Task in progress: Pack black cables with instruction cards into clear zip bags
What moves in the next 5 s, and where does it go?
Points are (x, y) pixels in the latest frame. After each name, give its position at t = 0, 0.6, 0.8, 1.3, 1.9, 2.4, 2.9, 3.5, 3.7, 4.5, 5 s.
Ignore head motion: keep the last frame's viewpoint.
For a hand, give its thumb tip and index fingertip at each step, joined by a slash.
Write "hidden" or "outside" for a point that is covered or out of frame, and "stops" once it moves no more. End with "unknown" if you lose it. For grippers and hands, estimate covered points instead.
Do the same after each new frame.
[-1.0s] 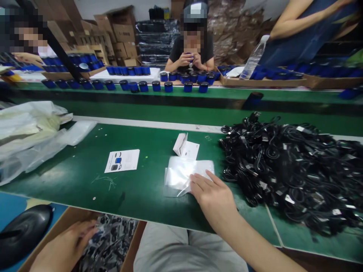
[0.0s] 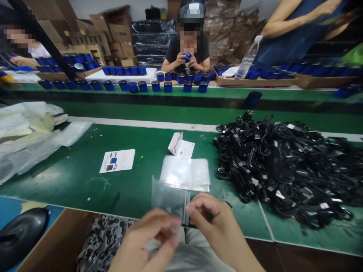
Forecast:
clear zip bag: (170, 202) (171, 205) (169, 202) (154, 193) (148, 182) (147, 165) (163, 171) (158, 198) (164, 194) (162, 201) (162, 201)
white instruction card: hidden hidden hidden hidden (187, 145) (160, 215) (180, 209) (172, 202) (170, 201) (161, 199) (159, 197)
left hand: (179, 234)/(184, 229) (174, 218)/(178, 230) (175, 221)/(176, 231) (150, 206)/(149, 220) (143, 191)/(143, 203) (140, 181)/(143, 192) (160, 193)/(163, 199) (167, 220)/(175, 219) (166, 217)/(170, 217) (169, 214)/(171, 224) (170, 206)/(173, 216)
right hand: (187, 206)/(189, 220) (174, 223)/(180, 234) (180, 218)/(182, 231) (178, 162)/(180, 161) (192, 142)/(194, 152) (158, 219)/(162, 198) (185, 219)/(180, 231) (183, 209)/(185, 203) (177, 221)/(175, 229) (200, 187)/(199, 188) (230, 170)/(227, 165)

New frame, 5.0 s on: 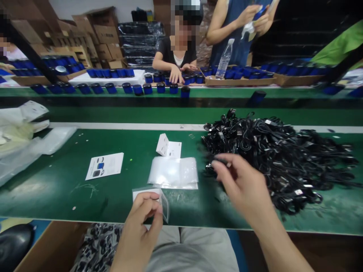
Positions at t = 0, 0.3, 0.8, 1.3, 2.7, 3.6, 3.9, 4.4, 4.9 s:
clear zip bag: (150, 202) (148, 198) (155, 198) (155, 229) (169, 234) (94, 246) hidden hidden hidden
coiled black cable: (214, 165) (177, 209) (160, 207) (154, 230) (171, 236) hidden hidden hidden hidden
clear zip bag: hidden hidden hidden hidden hidden (170, 175) (170, 175) (149, 207) (148, 207)
left hand: (159, 207)/(162, 217) (154, 209)/(159, 213) (157, 221)/(165, 229) (169, 231)/(162, 204) (165, 218)/(169, 226) (89, 240)/(95, 236) (140, 250)/(144, 245) (154, 199)/(162, 196) (158, 223)/(161, 213)
right hand: (212, 166)/(210, 162) (181, 212)/(180, 221) (174, 222)/(161, 225) (171, 225)/(169, 236) (176, 219)/(174, 232) (179, 184)/(172, 184) (176, 182)/(177, 184) (174, 206)/(172, 192) (166, 211)/(170, 222)

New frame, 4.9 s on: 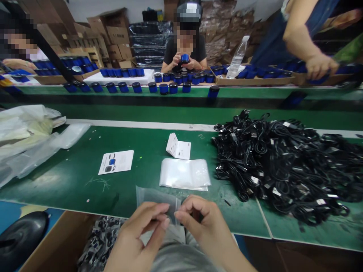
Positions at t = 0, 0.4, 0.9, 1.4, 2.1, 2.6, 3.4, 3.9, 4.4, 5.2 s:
clear zip bag: (159, 206) (165, 204) (160, 204) (149, 201) (140, 172) (143, 167) (159, 181) (158, 193) (156, 202) (160, 193)
white instruction card: hidden hidden hidden (176, 146) (160, 210) (169, 204) (174, 214) (174, 207) (153, 200) (158, 190)
left hand: (169, 221)/(172, 212) (171, 218)/(176, 226) (169, 220)/(162, 242) (143, 216)/(140, 232) (135, 185)/(139, 196) (138, 185)/(142, 195) (158, 204)/(163, 206) (165, 214)/(171, 215) (167, 222)/(172, 229) (168, 204)/(170, 216)
right hand: (176, 211)/(181, 222) (170, 220)/(177, 232) (174, 214)/(177, 230) (171, 137)/(177, 138) (165, 189)/(174, 206) (163, 218)/(162, 230) (184, 226)/(181, 232) (180, 209)/(183, 226) (172, 207)/(175, 206) (205, 194)/(203, 199)

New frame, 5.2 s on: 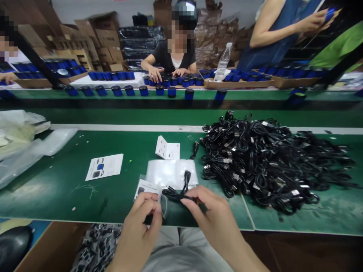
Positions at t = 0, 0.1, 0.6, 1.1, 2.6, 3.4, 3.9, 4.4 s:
clear zip bag: (150, 196) (149, 197) (148, 194) (147, 193) (161, 216) (162, 232) (147, 269) outside
white instruction card: (147, 193) (146, 194) (144, 192) (142, 190) (162, 222) hidden hidden hidden
coiled black cable: (180, 191) (190, 181) (174, 211) (162, 204) (160, 214) (163, 235) outside outside
left hand: (158, 206)/(160, 218) (158, 205)/(159, 218) (156, 205)/(159, 215) (152, 212)/(158, 219) (157, 211)/(159, 207) (152, 227)/(156, 230) (141, 256)/(148, 259) (138, 271)/outside
right hand: (192, 193)/(190, 198) (195, 190)/(193, 192) (186, 205)/(185, 211) (173, 205)/(172, 212) (178, 211)/(177, 221) (174, 222)/(175, 236) (156, 250)/(155, 263) (153, 269)/outside

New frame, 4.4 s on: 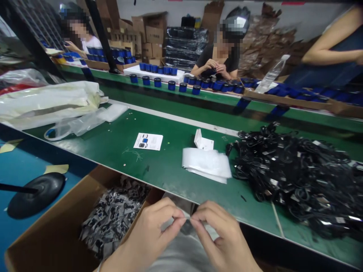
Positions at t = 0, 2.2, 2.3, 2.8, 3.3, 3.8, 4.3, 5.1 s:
clear zip bag: hidden hidden hidden hidden (207, 160) (205, 172) (199, 175) (193, 174)
stack of clear zip bags: (206, 164) (198, 161) (199, 162) (202, 164) (208, 161) (208, 165) stops
right hand: (196, 219)/(193, 229) (198, 169)/(202, 150) (199, 171)/(203, 151) (203, 174)/(202, 158) (215, 167)/(205, 171) (220, 170)/(219, 185) (201, 184)/(206, 195) (207, 185)/(209, 197)

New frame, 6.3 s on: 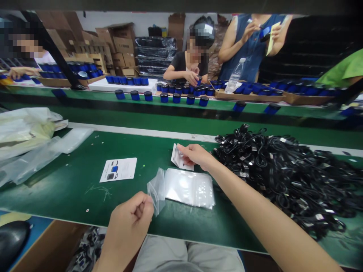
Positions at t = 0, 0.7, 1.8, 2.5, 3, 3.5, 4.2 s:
clear zip bag: (157, 192) (159, 193) (151, 168) (172, 168) (173, 183) (175, 194) (173, 191)
white instruction card: (179, 156) (179, 157) (179, 197) (182, 199) (190, 216) (188, 203) (170, 185)
left hand: (149, 199)/(148, 217) (150, 200)/(148, 220) (146, 179)/(150, 189) (164, 185)/(167, 195) (176, 200)/(178, 207) (181, 216)/(187, 220) (171, 208)/(175, 220)
right hand: (178, 148)/(179, 153) (178, 146)/(181, 149) (177, 177)/(179, 188) (191, 210)/(185, 222) (198, 228)/(195, 236) (195, 212)/(204, 231) (210, 164)/(202, 165)

